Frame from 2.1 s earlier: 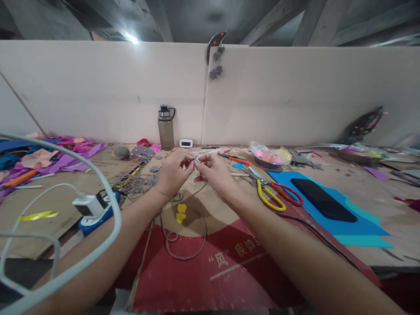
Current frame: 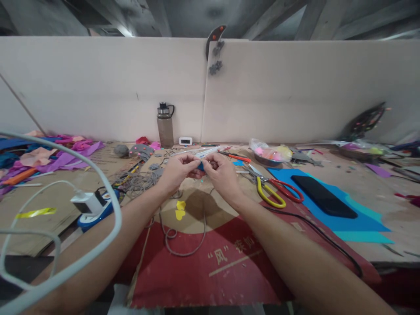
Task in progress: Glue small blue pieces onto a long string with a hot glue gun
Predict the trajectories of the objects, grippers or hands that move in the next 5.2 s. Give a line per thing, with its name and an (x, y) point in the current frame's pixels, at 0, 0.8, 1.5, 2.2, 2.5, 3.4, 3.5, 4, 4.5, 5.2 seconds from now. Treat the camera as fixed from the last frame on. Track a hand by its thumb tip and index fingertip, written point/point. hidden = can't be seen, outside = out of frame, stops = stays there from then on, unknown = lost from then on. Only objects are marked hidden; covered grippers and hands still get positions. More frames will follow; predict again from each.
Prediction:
small blue piece: (201, 165) (200, 167) (200, 166) (192, 155) (171, 149) (191, 160) (187, 157) (178, 149) stops
long grey string: (187, 254) (185, 255) (186, 255) (187, 246) (167, 205) (189, 223) stops
blue hot glue gun: hidden hidden hidden (210, 173) (210, 173) (216, 173) (217, 171) (217, 142) (207, 148) (205, 152)
left hand: (204, 161)/(201, 163) (194, 151)/(196, 162) (202, 162)/(200, 163) (190, 149)/(190, 152) (169, 147)/(169, 149) (191, 156)/(188, 157) (188, 152)/(185, 154) (177, 146)/(175, 148) stops
right hand: (205, 161)/(204, 166) (205, 161)/(207, 167) (204, 162)/(203, 167) (206, 160)/(203, 166) (210, 154)/(206, 162) (220, 181)/(222, 182) (222, 177)/(223, 178) (213, 158)/(216, 149) (207, 164)/(207, 152) (206, 165)/(204, 156)

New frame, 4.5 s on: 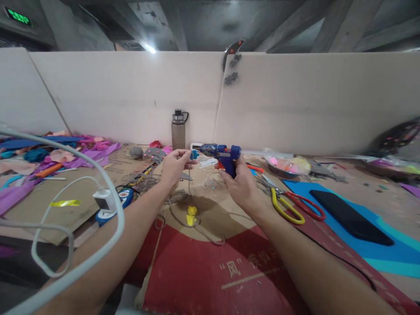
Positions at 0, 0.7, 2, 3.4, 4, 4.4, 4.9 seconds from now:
small blue piece: (194, 155) (195, 155) (195, 155) (195, 156) (197, 155) (205, 163) (212, 165)
blue hot glue gun: (223, 154) (220, 158) (221, 158) (219, 159) (226, 168) (227, 177) (227, 177)
left hand: (193, 151)/(190, 154) (193, 151)/(192, 154) (193, 151)/(191, 154) (194, 151)/(191, 154) (195, 152)/(194, 155) (204, 163)/(207, 163) (213, 162)/(208, 164)
right hand: (222, 169)/(223, 158) (220, 171)/(219, 161) (220, 171)/(219, 159) (219, 172)/(219, 161) (225, 176)/(228, 175) (220, 167)/(224, 167) (217, 168)/(220, 165)

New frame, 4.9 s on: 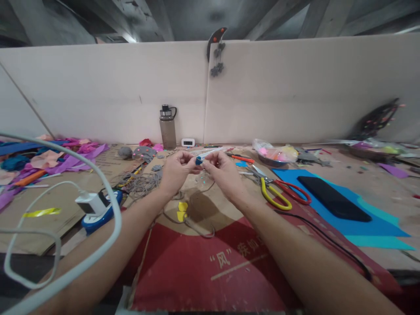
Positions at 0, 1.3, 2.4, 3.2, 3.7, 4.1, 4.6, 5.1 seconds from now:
small blue piece: (199, 160) (202, 164) (203, 171) (185, 156) (154, 144) (179, 148) stops
long grey string: (195, 227) (195, 228) (196, 229) (193, 229) (168, 208) stops
blue hot glue gun: (210, 172) (210, 172) (210, 172) (210, 172) (210, 172) (218, 172) (221, 141) (206, 148)
left hand: (199, 157)/(195, 160) (204, 162)/(202, 164) (204, 170)/(205, 170) (185, 152)/(183, 154) (153, 143)/(151, 144) (177, 145)/(174, 146) stops
right hand: (204, 163)/(207, 160) (207, 162)/(204, 163) (205, 168)/(204, 168) (202, 169)/(199, 174) (199, 188)/(199, 197) (221, 178)/(225, 182) (218, 157)/(221, 148) (208, 164)/(206, 155)

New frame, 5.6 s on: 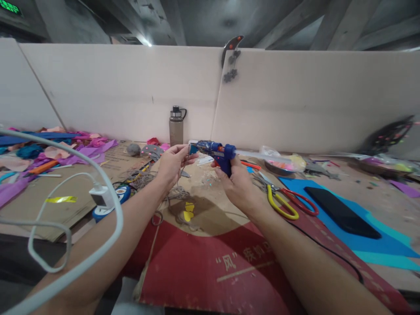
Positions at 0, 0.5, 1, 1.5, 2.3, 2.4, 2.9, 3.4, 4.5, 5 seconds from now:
small blue piece: (194, 149) (193, 149) (194, 149) (193, 149) (197, 153) (198, 152) (209, 162) stops
long grey string: (177, 205) (177, 205) (176, 205) (176, 205) (177, 205) (177, 205) (181, 213) stops
blue hot glue gun: (219, 152) (218, 153) (218, 153) (218, 153) (226, 174) (217, 174) stops
left hand: (192, 145)/(190, 147) (193, 146)/(190, 148) (193, 146)/(190, 148) (192, 145)/(189, 148) (194, 154)/(197, 153) (197, 157)/(201, 156) (207, 161)/(209, 161) (212, 161)/(213, 158) stops
right hand: (218, 168)/(216, 159) (217, 168)/(215, 161) (217, 168)/(214, 160) (217, 168)/(215, 159) (228, 175)/(235, 178) (227, 168)/(233, 172) (216, 164)/(218, 164) (218, 160)/(217, 167) (217, 161)/(216, 166) (216, 162)/(217, 167)

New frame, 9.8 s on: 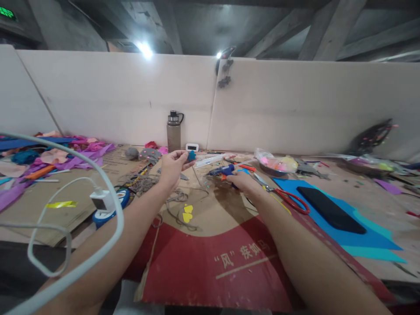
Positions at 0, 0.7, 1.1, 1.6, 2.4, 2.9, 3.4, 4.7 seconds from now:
small blue piece: (191, 156) (190, 154) (192, 154) (192, 154) (191, 155) (190, 153) (198, 157) (210, 164)
long grey string: (178, 204) (178, 204) (177, 204) (178, 204) (178, 204) (178, 203) (178, 204) (181, 214)
blue hot glue gun: (224, 171) (216, 154) (215, 156) (215, 157) (214, 156) (222, 154) (221, 173) (215, 176)
left hand: (190, 151)/(188, 154) (187, 151)/(187, 153) (189, 151)/(188, 154) (190, 151)/(189, 153) (190, 151)/(188, 153) (187, 150)/(186, 153) (194, 156)/(195, 156) (209, 162)/(207, 164)
right hand: (226, 176)/(228, 177) (217, 171)/(213, 162) (216, 171)/(212, 163) (216, 172)/(213, 166) (216, 172)/(213, 166) (219, 170)/(218, 162) (223, 178)/(231, 180) (214, 164)/(214, 167)

